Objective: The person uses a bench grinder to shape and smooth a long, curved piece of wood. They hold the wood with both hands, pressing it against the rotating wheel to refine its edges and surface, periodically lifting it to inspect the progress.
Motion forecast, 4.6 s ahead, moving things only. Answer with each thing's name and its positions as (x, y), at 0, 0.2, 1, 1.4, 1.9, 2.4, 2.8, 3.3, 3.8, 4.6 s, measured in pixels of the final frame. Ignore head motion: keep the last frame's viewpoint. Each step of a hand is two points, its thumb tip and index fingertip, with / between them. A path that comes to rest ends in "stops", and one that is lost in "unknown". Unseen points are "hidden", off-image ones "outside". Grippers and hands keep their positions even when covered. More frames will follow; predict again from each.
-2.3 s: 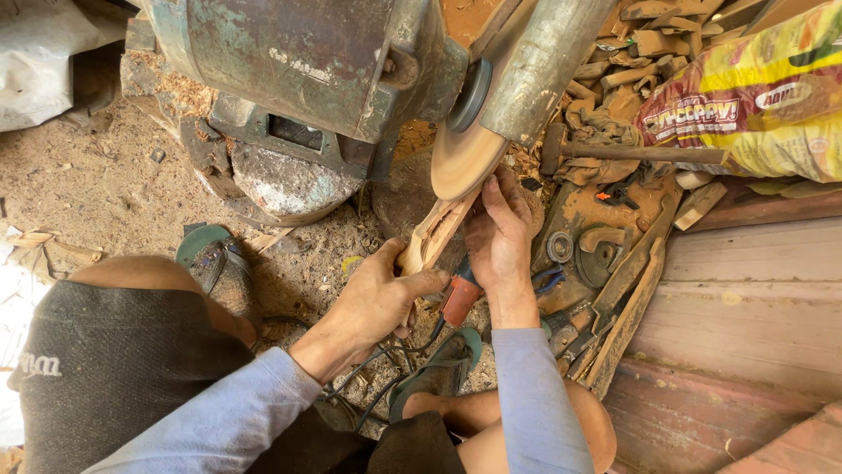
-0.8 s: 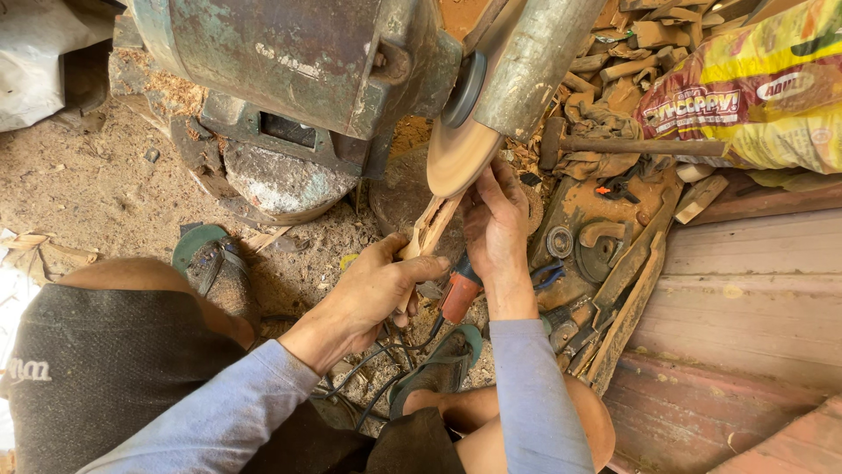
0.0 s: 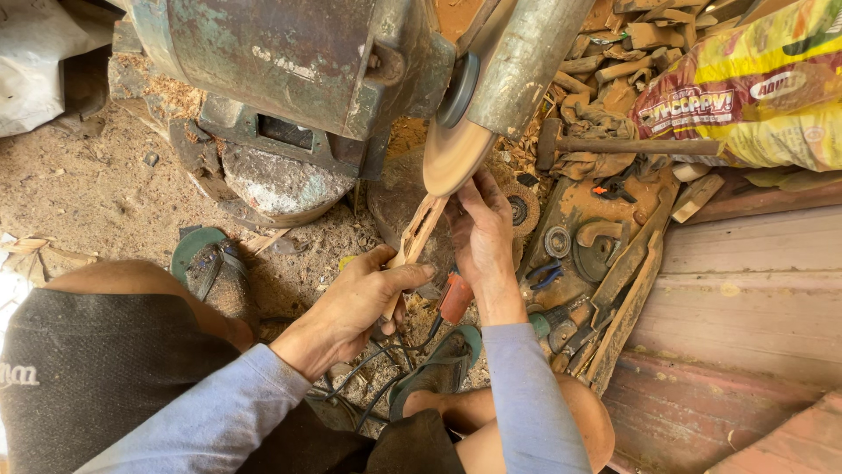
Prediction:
long curved carved wooden piece: (424, 221) (424, 221) (508, 166) (481, 186) (446, 209) (436, 209) stops
left hand: (428, 269)/(419, 264) (425, 271)/(418, 267) (443, 264)/(444, 261) (442, 250)/(446, 252) (441, 238)/(438, 251) (439, 228)/(436, 239) (440, 226)/(436, 235) (436, 234)/(430, 246) (429, 254)/(421, 268) (434, 248)/(432, 260)
right hand: (464, 182)/(463, 160) (461, 184)/(461, 160) (519, 185)/(506, 157) (508, 175)/(496, 146) (499, 163)/(488, 134) (491, 157)/(485, 128) (491, 157)/(485, 131) (484, 162)/(480, 135) (478, 177)/(474, 147) (483, 166)/(476, 137)

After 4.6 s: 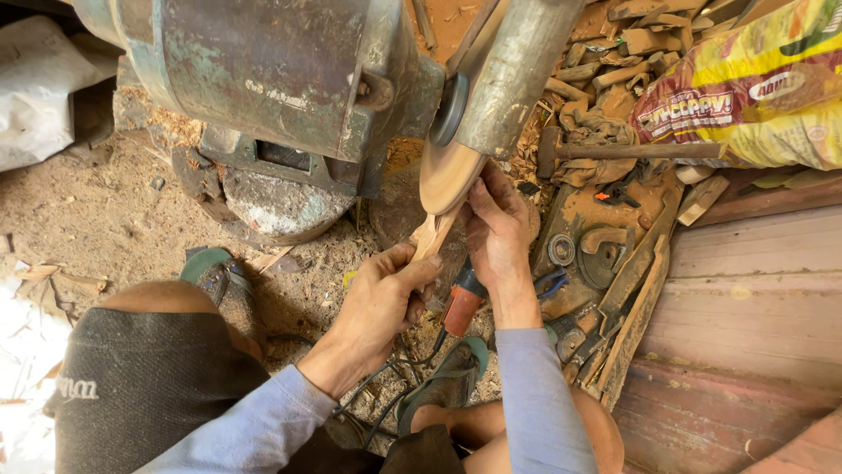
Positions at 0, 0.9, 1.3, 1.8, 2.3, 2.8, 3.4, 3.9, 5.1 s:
long curved carved wooden piece: (435, 229) (442, 224) (440, 225) (465, 210) (451, 219) (443, 229) (493, 184) (446, 223) (521, 192)
left hand: (434, 262)/(432, 274) (441, 256)/(442, 266) (439, 265)/(441, 274) (435, 292)/(428, 287) (440, 264)/(442, 267) (437, 288)/(436, 292) (442, 274)/(435, 277) (436, 263)/(441, 272) (461, 316)/(452, 306)
right hand: (479, 181)/(472, 152) (493, 178)/(483, 153) (486, 184)/(478, 155) (489, 212)/(475, 182) (499, 183)/(488, 158) (487, 206)/(475, 177) (508, 208)/(492, 176) (490, 190)/(483, 159) (519, 240)/(507, 200)

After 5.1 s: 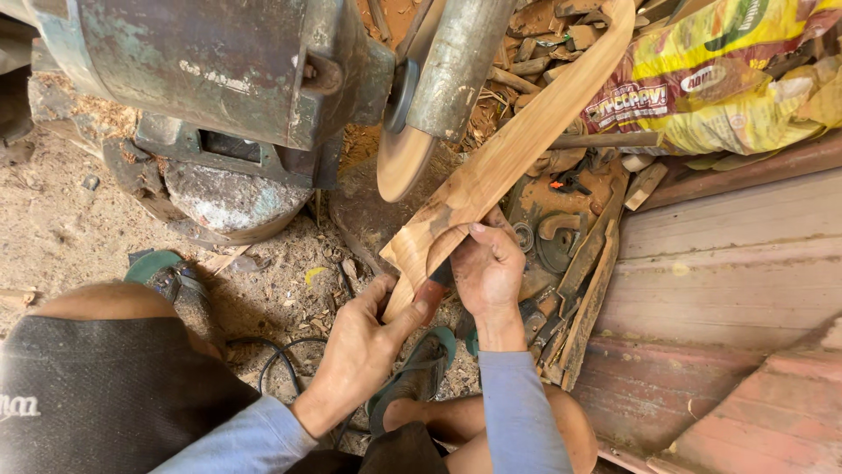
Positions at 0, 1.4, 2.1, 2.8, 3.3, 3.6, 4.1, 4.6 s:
long curved carved wooden piece: (479, 182) (395, 218) (396, 217) (394, 225) (395, 222) (396, 216) (406, 214) (468, 171)
left hand: (425, 306)/(416, 297) (405, 242)/(403, 257) (405, 236)/(403, 251) (401, 262)/(401, 283) (405, 255)/(402, 272) (405, 238)/(401, 254) (413, 236)/(412, 247) (429, 283)/(410, 267)
right hand: (479, 229)/(466, 190) (426, 171)/(414, 148) (431, 167)/(420, 144) (420, 187)/(405, 165) (425, 178)/(410, 160) (432, 167)/(421, 145) (453, 170)/(439, 142) (479, 210)/(467, 165)

